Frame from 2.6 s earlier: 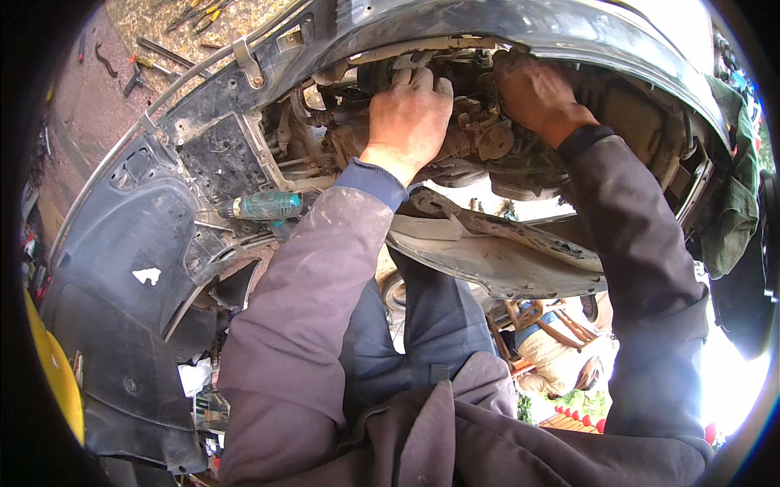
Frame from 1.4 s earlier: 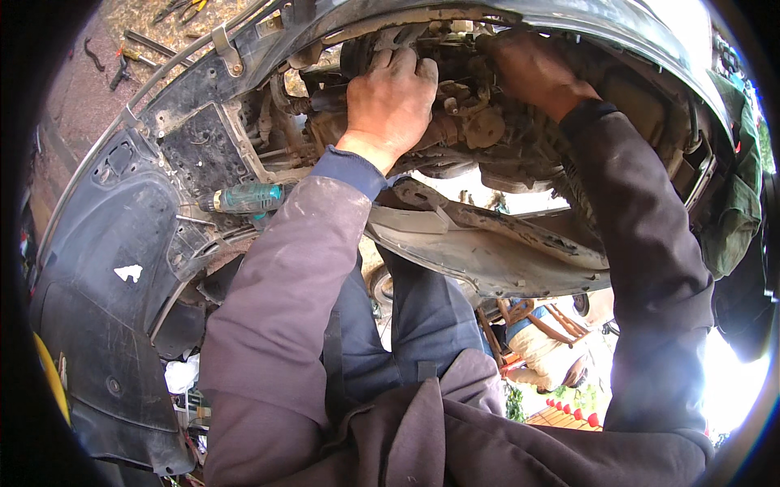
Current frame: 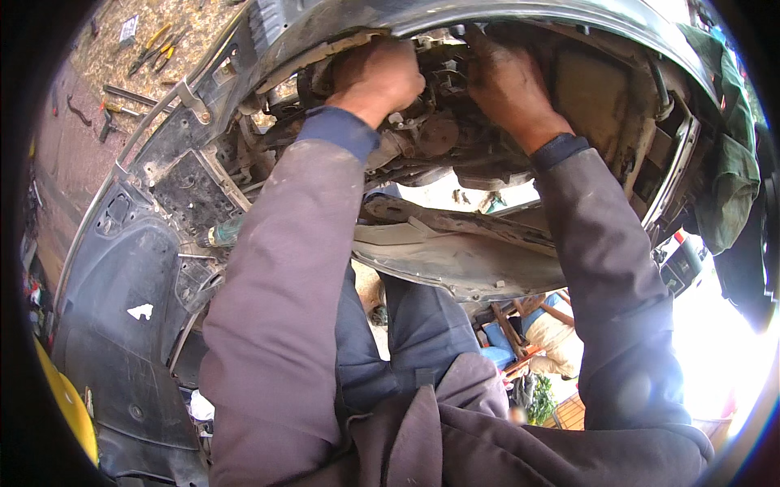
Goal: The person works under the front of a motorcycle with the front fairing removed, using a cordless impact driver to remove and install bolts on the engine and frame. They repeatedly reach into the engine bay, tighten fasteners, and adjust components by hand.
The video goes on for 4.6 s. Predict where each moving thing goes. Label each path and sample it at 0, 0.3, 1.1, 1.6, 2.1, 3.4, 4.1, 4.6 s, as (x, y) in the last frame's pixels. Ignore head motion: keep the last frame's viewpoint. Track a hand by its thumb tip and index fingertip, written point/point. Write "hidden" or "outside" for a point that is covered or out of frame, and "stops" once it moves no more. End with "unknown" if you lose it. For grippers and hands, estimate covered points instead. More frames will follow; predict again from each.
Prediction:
black rubber intake hose: (470, 33) (446, 41) (476, 58) (480, 54) (467, 50) (470, 101) (461, 99) (459, 94)
left hand: (399, 74)/(395, 62) (396, 69)/(391, 50) (416, 64)/(418, 38) (415, 56)/(415, 34) (416, 58)/(416, 46) (449, 75)/(440, 73) (462, 68)/(451, 66) (453, 56)/(448, 44)
right hand: (470, 65)/(464, 51) (450, 57)/(445, 53) (479, 66)/(476, 58) (477, 79)/(472, 73) (469, 65)/(465, 51) (452, 99)/(455, 96) (447, 107)/(445, 96) (454, 97)/(460, 76)

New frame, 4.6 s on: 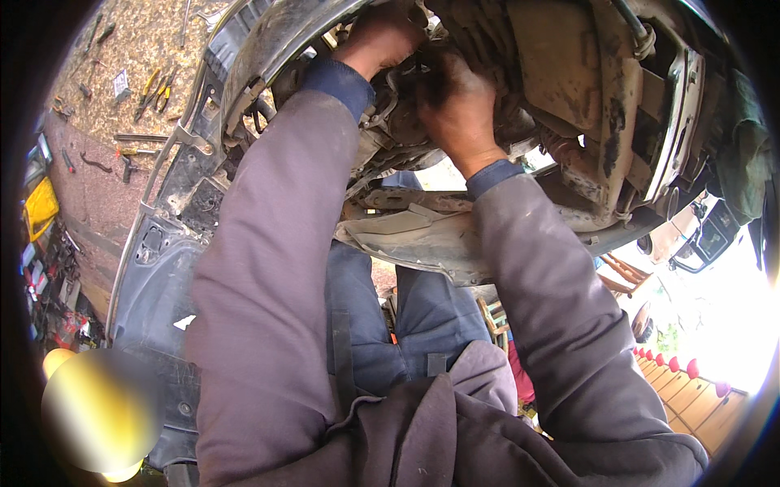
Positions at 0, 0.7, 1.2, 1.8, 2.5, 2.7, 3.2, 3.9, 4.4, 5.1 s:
black rubber intake hose: (434, 73) (442, 59) (453, 60) (452, 68) (446, 70) (447, 70) (447, 71) (438, 73) (438, 71) (430, 67)
left hand: (421, 35)/(415, 23) (422, 27)/(427, 18) (427, 52)/(435, 42) (435, 56)/(435, 48) (431, 56)/(435, 47) (430, 56)/(435, 48) (428, 56)/(431, 47) (427, 54)/(427, 44) (425, 54)/(429, 43) (417, 53)/(426, 42)
right hand: (423, 79)/(423, 56) (428, 61)/(432, 40) (435, 67)/(457, 45) (431, 79)/(471, 47) (425, 79)/(463, 42) (426, 78)/(465, 45) (427, 77)/(460, 57) (419, 76)/(434, 65) (416, 74)/(439, 60) (412, 67)/(425, 64)

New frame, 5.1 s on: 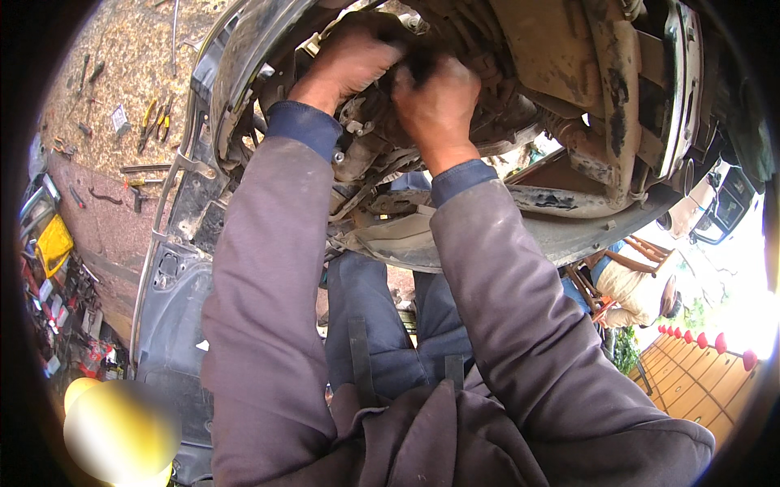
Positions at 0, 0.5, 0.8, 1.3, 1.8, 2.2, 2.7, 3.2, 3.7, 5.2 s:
black rubber intake hose: (418, 63) (420, 64) (405, 51) (391, 50) (409, 46) (420, 46) (424, 45) (338, 30) (330, 38) (378, 59)
left hand: (402, 51)/(411, 39) (396, 54)/(410, 39) (392, 61)/(410, 36) (392, 54)/(402, 32) (400, 49)/(408, 23) (399, 59)/(399, 30) (407, 50)/(400, 25) (313, 144)/(303, 133) (312, 131)/(304, 123) (364, 142)/(357, 130)
right hand: (399, 66)/(413, 60) (404, 70)/(421, 56) (401, 63)/(412, 59) (405, 60)/(412, 58) (416, 50)/(419, 41) (421, 46)/(423, 37) (420, 45)/(427, 31) (361, 45)/(338, 36) (332, 60)/(321, 47) (385, 64)/(361, 64)

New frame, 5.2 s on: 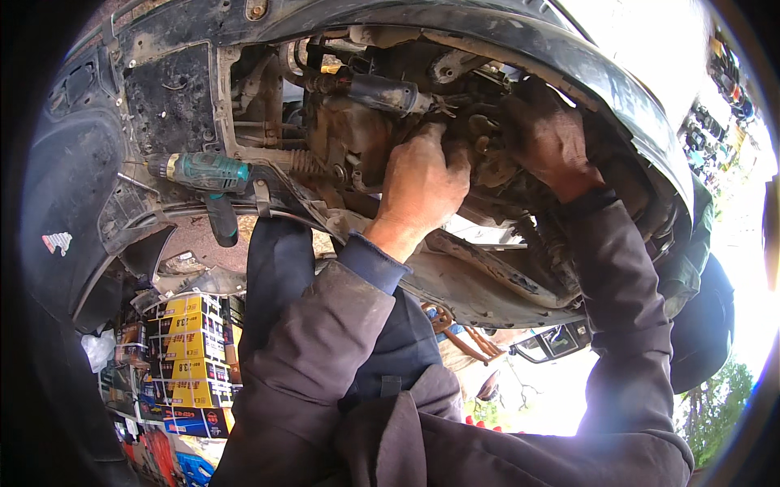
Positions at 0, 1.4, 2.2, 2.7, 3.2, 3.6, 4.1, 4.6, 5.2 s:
black rubber intake hose: (517, 112) (473, 127) (478, 125) (473, 120) stops
left hand: (458, 152)/(441, 131) (481, 148)/(480, 129) (488, 148)/(485, 128) (499, 149)/(478, 129) (500, 156)/(466, 133) (499, 147)/(469, 131) (498, 152)/(474, 133) stops
right hand: (516, 120)/(501, 99) (489, 137)/(463, 97) (481, 132)/(460, 99) (473, 100)/(466, 86) (476, 95)/(480, 86) (479, 92)/(482, 84) (480, 98)/(480, 87) (475, 97)/(467, 79) (477, 96)/(473, 80)

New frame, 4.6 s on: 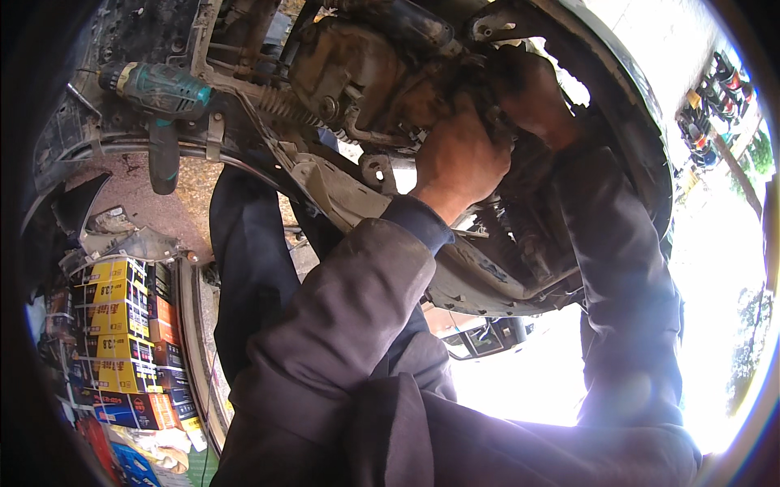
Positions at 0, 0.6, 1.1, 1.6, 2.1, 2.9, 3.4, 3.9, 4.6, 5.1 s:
black rubber intake hose: (478, 93) (479, 93) (478, 91) (481, 95) (469, 91) (452, 70) (450, 75) (457, 70) (448, 73) (448, 71)
left hand: (501, 129)/(471, 106) (500, 134)/(472, 108) (496, 134)/(470, 108) (496, 123)/(474, 102) (486, 122)/(483, 104) (431, 87)/(435, 73) (447, 99)/(451, 93) (454, 93)/(442, 84) (433, 80)/(422, 68) (444, 105)/(431, 88)
right hand: (484, 72)/(478, 54) (486, 71)/(483, 57) (481, 68)/(479, 55) (479, 72)/(469, 55) (481, 72)/(469, 57) (474, 80)/(455, 71) (455, 77)/(446, 57) (462, 72)/(453, 61) (459, 81)/(442, 58) (463, 78)/(443, 60)

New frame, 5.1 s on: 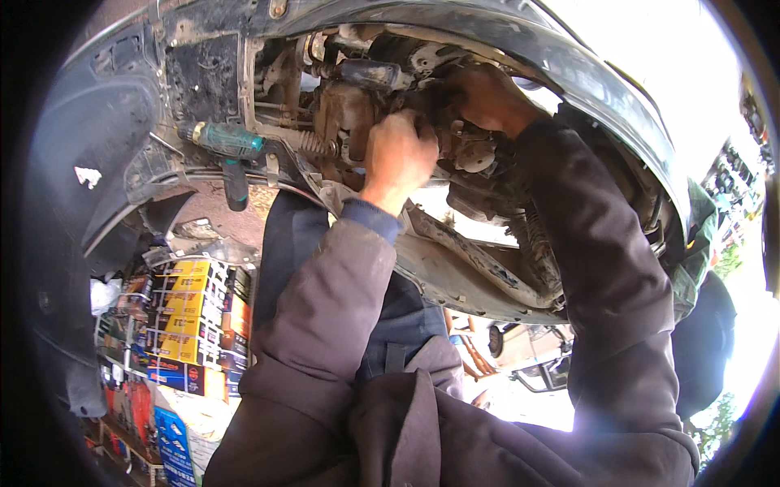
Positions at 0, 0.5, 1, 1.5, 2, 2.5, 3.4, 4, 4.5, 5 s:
black rubber intake hose: (436, 100) (454, 104) (452, 104) (471, 86) (475, 91) (469, 91) (459, 107) (457, 109) (463, 109) (461, 104)
left hand: (427, 131)/(419, 118) (451, 158)/(434, 126) (442, 126)/(442, 113) (446, 113)/(439, 104) (452, 103)/(445, 100) (436, 120)/(429, 114) (468, 129)/(467, 112) (469, 124)/(478, 121) (477, 128)/(470, 107) (470, 121)/(469, 110)
right hand: (457, 103)/(439, 89) (469, 99)/(461, 89) (461, 104)/(459, 90) (467, 92)/(462, 83) (470, 103)/(464, 88) (460, 94)/(455, 78) (463, 89)/(460, 77) (464, 98)/(459, 82) (458, 95)/(455, 77) (462, 98)/(467, 88)

